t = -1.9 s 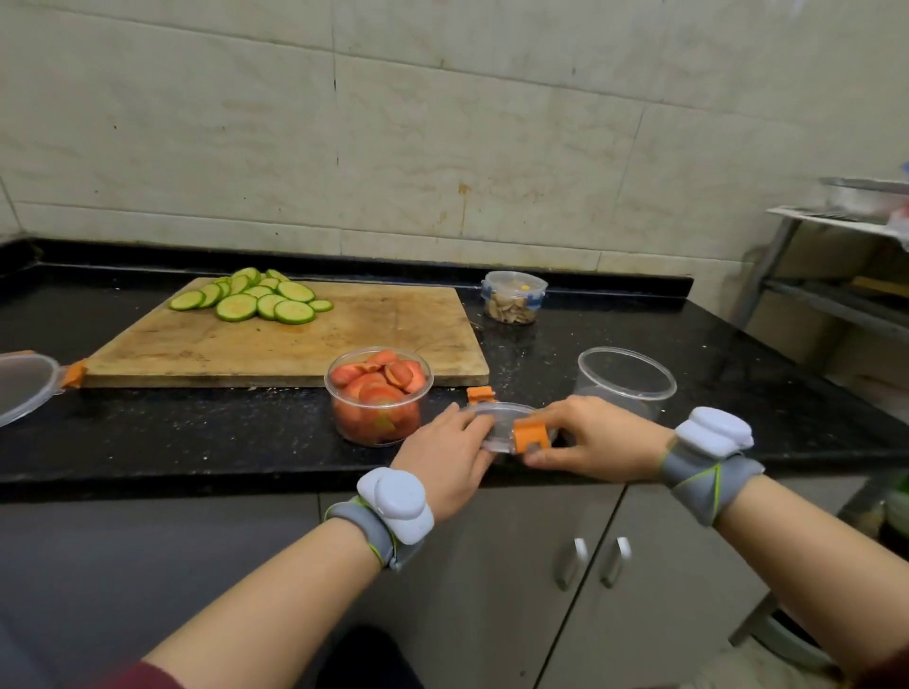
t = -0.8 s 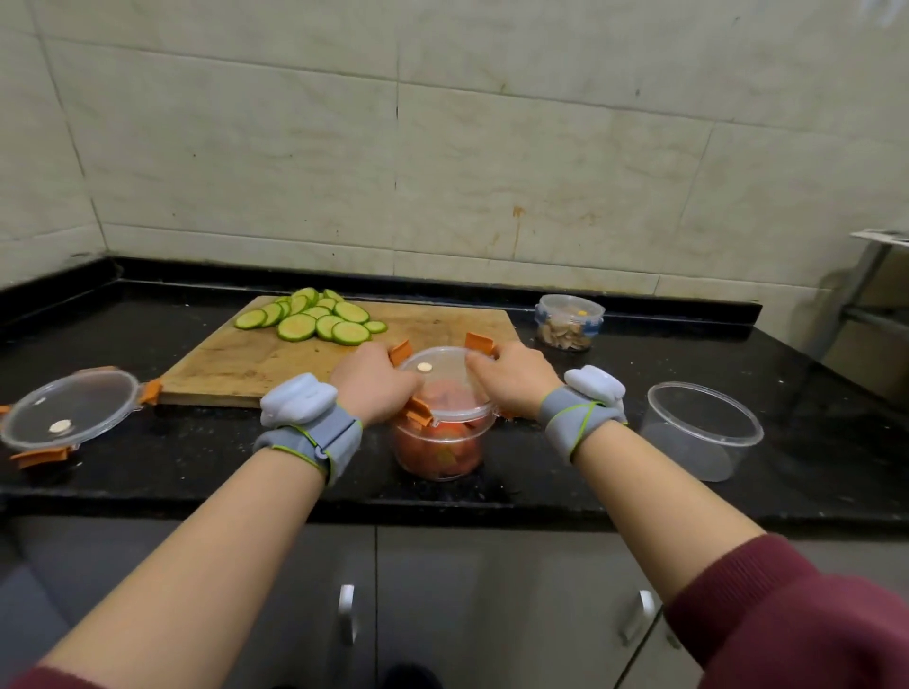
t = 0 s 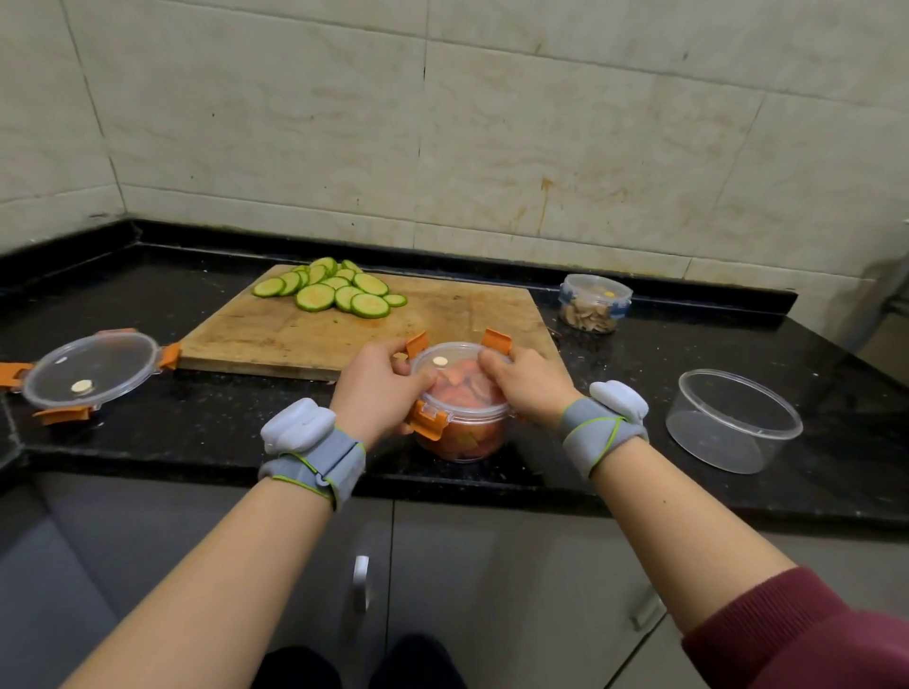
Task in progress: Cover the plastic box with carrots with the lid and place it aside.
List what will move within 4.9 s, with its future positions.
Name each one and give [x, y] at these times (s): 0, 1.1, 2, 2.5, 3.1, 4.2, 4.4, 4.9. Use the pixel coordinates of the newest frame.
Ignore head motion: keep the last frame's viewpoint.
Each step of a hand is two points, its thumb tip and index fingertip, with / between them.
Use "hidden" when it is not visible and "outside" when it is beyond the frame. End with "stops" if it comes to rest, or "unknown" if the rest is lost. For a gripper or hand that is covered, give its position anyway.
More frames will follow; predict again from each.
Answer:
clear lid with orange clips: [460, 379] [467, 381] [469, 387] [467, 378] [470, 382] [626, 318] [628, 334] [629, 329]
plastic box of carrots: [462, 416] [462, 416] [462, 416] [462, 416] [466, 416] [623, 341] [625, 356] [625, 352]
left hand: [437, 371]/[419, 336] [436, 429]/[446, 374] [434, 440]/[438, 372] [455, 401]/[448, 388] [429, 359]/[422, 344] [611, 320]/[602, 327] [615, 332]/[605, 341] [623, 324]/[600, 326]
right hand: [482, 348]/[494, 368] [484, 356]/[487, 357] [482, 367]/[489, 362] [489, 378]/[536, 372] [501, 388]/[531, 400] [662, 323]/[660, 327] [663, 338]/[665, 336] [663, 325]/[667, 341]

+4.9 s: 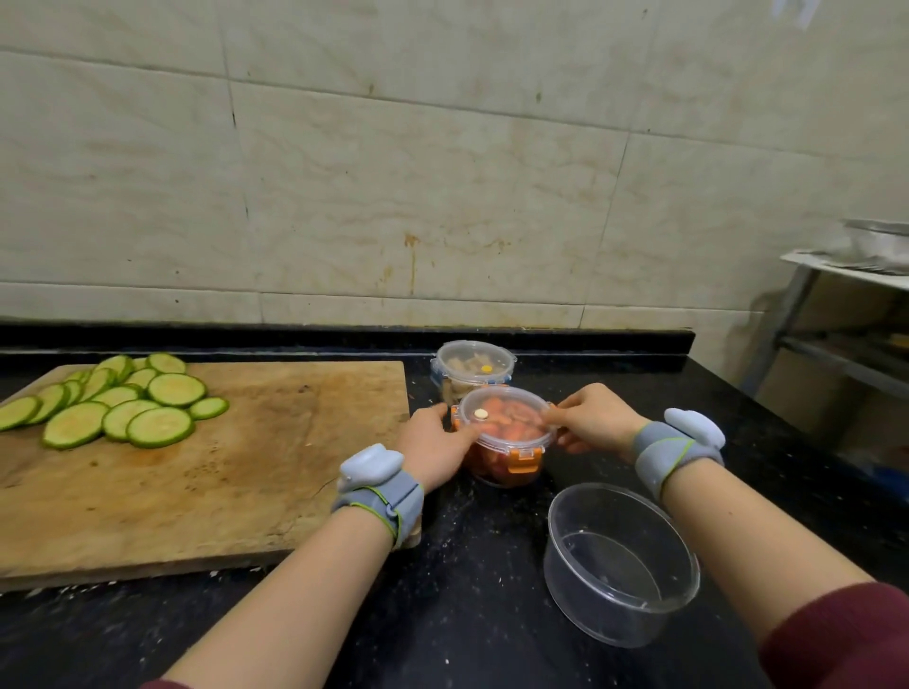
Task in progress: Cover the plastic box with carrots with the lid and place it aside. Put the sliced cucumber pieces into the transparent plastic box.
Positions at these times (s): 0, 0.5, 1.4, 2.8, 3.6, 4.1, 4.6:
transparent round plastic box: [619, 564] [619, 569] [36, 655] [78, 620] stops
cucumber slice: [161, 426] [161, 426] [161, 426] [155, 424] outside outside outside
small stack of cucumber slices: [75, 425] [75, 425] [75, 425] [86, 417] outside outside outside
left hand: [488, 424]/[468, 421] [583, 530]/[553, 514] outside/[32, 570] [121, 413]/[64, 402] outside outside outside
right hand: [541, 414]/[550, 430] [628, 522]/[608, 512] [98, 587]/[96, 588] [149, 426]/[204, 394] outside/[10, 503] outside [43, 585]/[61, 573]

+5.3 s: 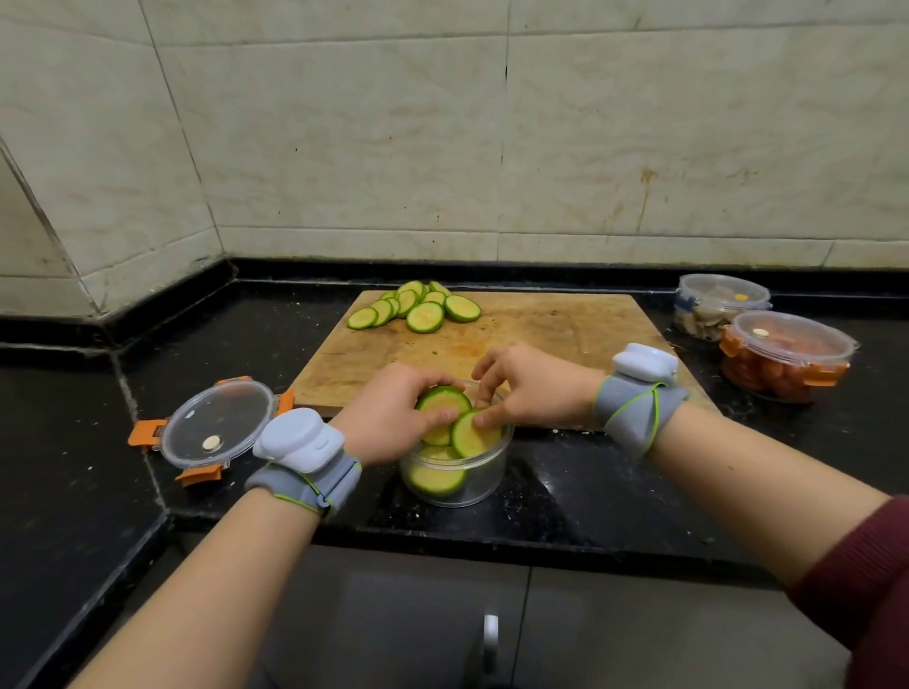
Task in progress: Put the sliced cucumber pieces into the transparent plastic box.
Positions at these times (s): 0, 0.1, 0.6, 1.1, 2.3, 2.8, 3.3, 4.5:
small stack of cucumber slices: [454, 422] [460, 424] [462, 433] stops
cucumber slice: [462, 308] [462, 308] [462, 308] [462, 308] [462, 308] [461, 309] [467, 301] [451, 464]
small stack of cucumber slices: [425, 317] [425, 317] [425, 317] [425, 317] [425, 317] [426, 313] [419, 291] [429, 348]
left hand: [462, 410]/[466, 386] [453, 394]/[463, 379] [454, 395]/[460, 380] [456, 411]/[452, 396] [416, 340]/[417, 338] [435, 313]/[408, 324] [429, 292]/[414, 296] [436, 349]/[432, 346]
right hand: [470, 418]/[477, 412] [474, 410]/[484, 410] [477, 448]/[496, 427] [477, 442]/[482, 426] [476, 341]/[475, 343] [450, 312]/[460, 301] [474, 300]/[473, 296] [480, 351]/[471, 341]

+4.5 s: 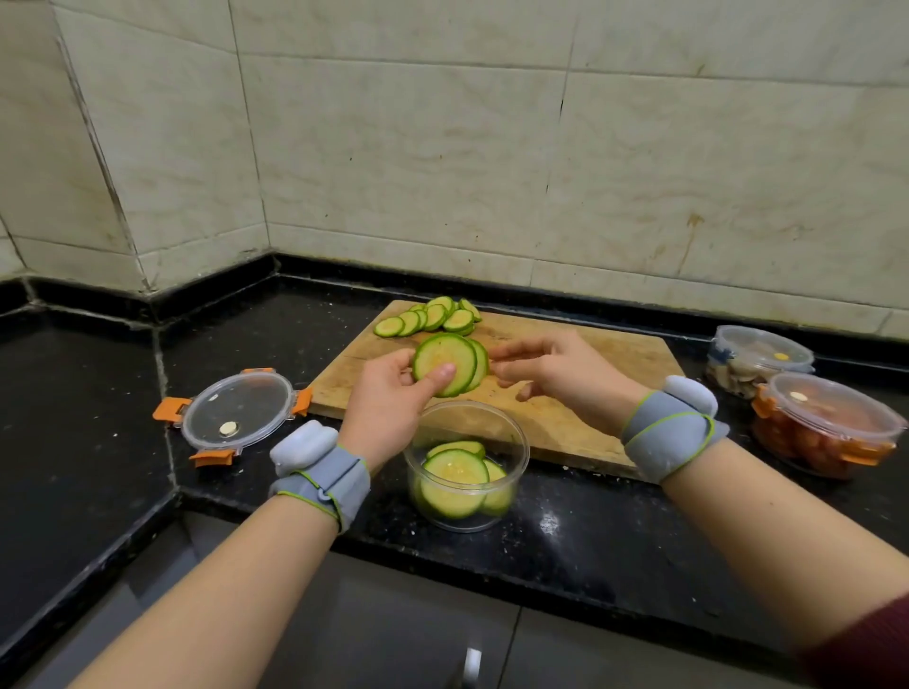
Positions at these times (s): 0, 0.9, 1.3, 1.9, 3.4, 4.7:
small stack of cucumber slices: [447, 365] [470, 446] [475, 455] [460, 444] [460, 444] hidden
small stack of cucumber slices: [457, 321] [457, 321] [457, 321] [457, 321] [489, 398] [467, 478]
small stack of cucumber slices: [395, 325] [395, 325] [395, 325] [398, 321] [444, 376] [445, 409]
left hand: [453, 366]/[450, 363] [465, 436]/[464, 428] [477, 445]/[464, 447] [422, 339]/[408, 330] [441, 375]/[437, 360] [441, 390]/[441, 383]
right hand: [497, 375]/[490, 364] [482, 465]/[485, 452] [478, 468]/[481, 451] [473, 348]/[476, 339] [486, 401]/[532, 406] [481, 398]/[497, 406]

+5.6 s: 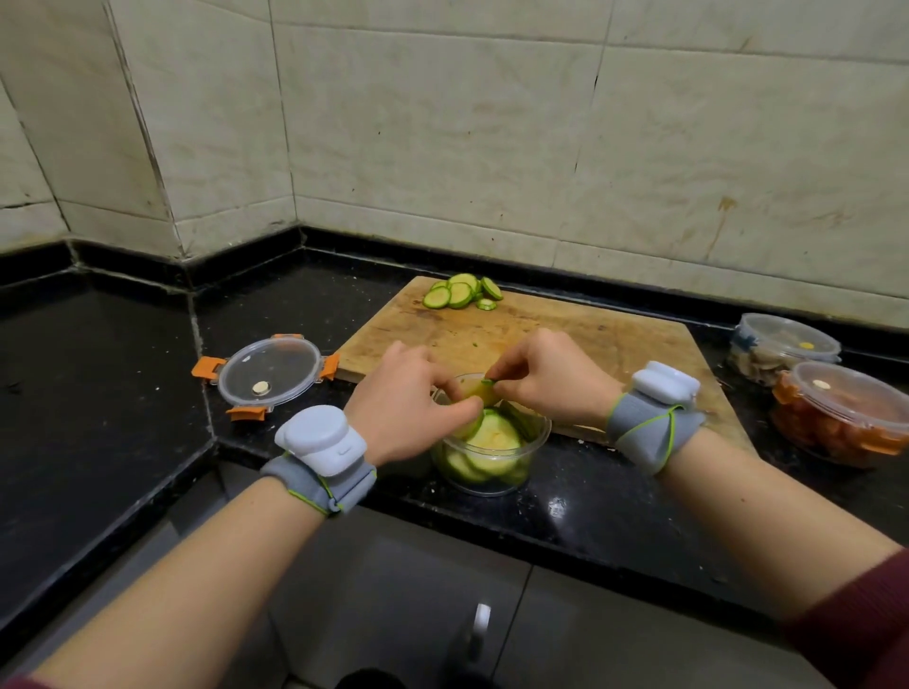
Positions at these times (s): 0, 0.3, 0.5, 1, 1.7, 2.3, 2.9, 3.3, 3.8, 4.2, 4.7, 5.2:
pair of cucumber slices: [490, 288] [490, 288] [490, 288] [490, 288] [490, 288] [489, 282] [489, 283] [504, 285] [501, 346] [493, 428] stops
pair of cucumber slices: [443, 297] [443, 297] [443, 297] [443, 297] [443, 297] [458, 290] [455, 286] [439, 277] [466, 295] [479, 355] [482, 361] [489, 374]
left hand: [480, 399]/[463, 404] [471, 402]/[459, 410] [483, 419]/[459, 410] [464, 417]/[451, 420] [452, 328]/[447, 331] [475, 296]/[446, 282] [455, 287]/[448, 279] [444, 276]/[438, 273] [464, 302]/[460, 287] [476, 360]/[473, 340] [480, 368]/[477, 347] [469, 371]/[476, 344]
right hand: [494, 382]/[483, 378] [491, 393]/[478, 394] [491, 398]/[481, 395] [487, 425]/[482, 404] [498, 338]/[497, 334] [474, 306]/[485, 278] [489, 293]/[500, 294] [505, 284]/[508, 291] [506, 341]/[499, 333] [486, 428]/[479, 409] [514, 413]/[508, 416] [511, 367]/[517, 361]

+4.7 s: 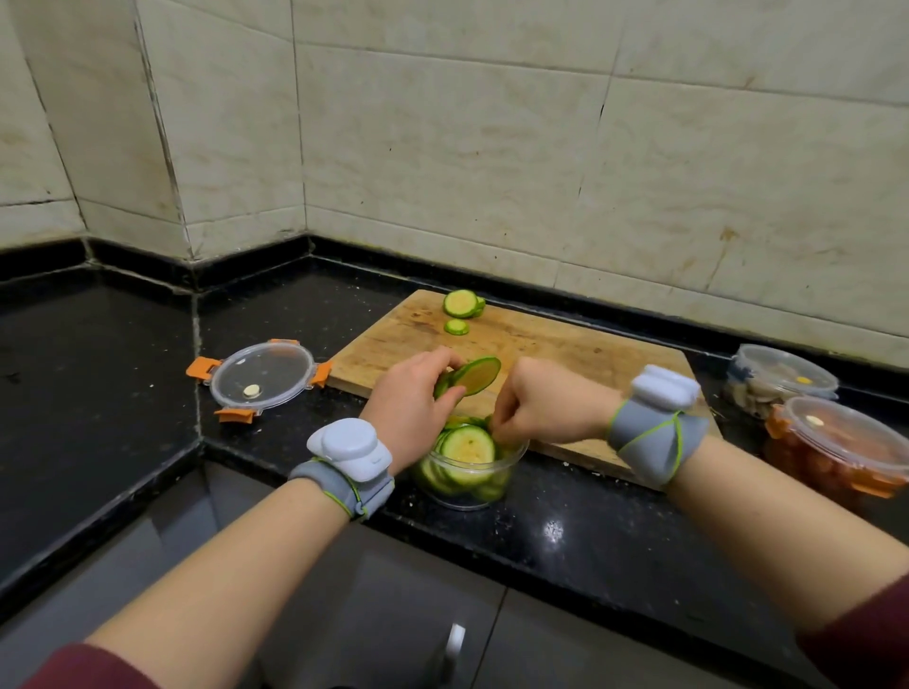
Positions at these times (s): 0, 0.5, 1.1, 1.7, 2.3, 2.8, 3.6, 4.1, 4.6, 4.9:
pair of cucumber slices: [470, 376] [476, 390] [471, 409] [459, 416] [461, 426] [457, 432] [457, 432] [457, 432] hidden hidden
cucumber slice: [460, 303] [460, 303] [460, 303] [460, 303] [460, 303] [460, 303] [463, 303] [495, 369] [469, 444] [470, 451]
small cucumber end slice: [456, 327] [456, 327] [456, 327] [456, 327] [456, 327] [456, 327] [436, 308] [447, 373] stops
left hand: [467, 383]/[465, 363] [455, 386]/[463, 359] [457, 416]/[454, 402] [472, 435]/[449, 418] [463, 414]/[444, 418] [444, 340]/[440, 349] [443, 307]/[434, 300] [443, 361]/[457, 358] [457, 373]/[462, 364] [452, 375]/[461, 364]
right hand: [498, 431]/[492, 434] [496, 384]/[503, 379] [507, 390]/[496, 381] [484, 407]/[472, 403] [481, 424]/[478, 415] [496, 347]/[496, 350] [460, 300]/[466, 289] [499, 369]/[500, 345] [474, 438]/[480, 421] [470, 442]/[481, 431]

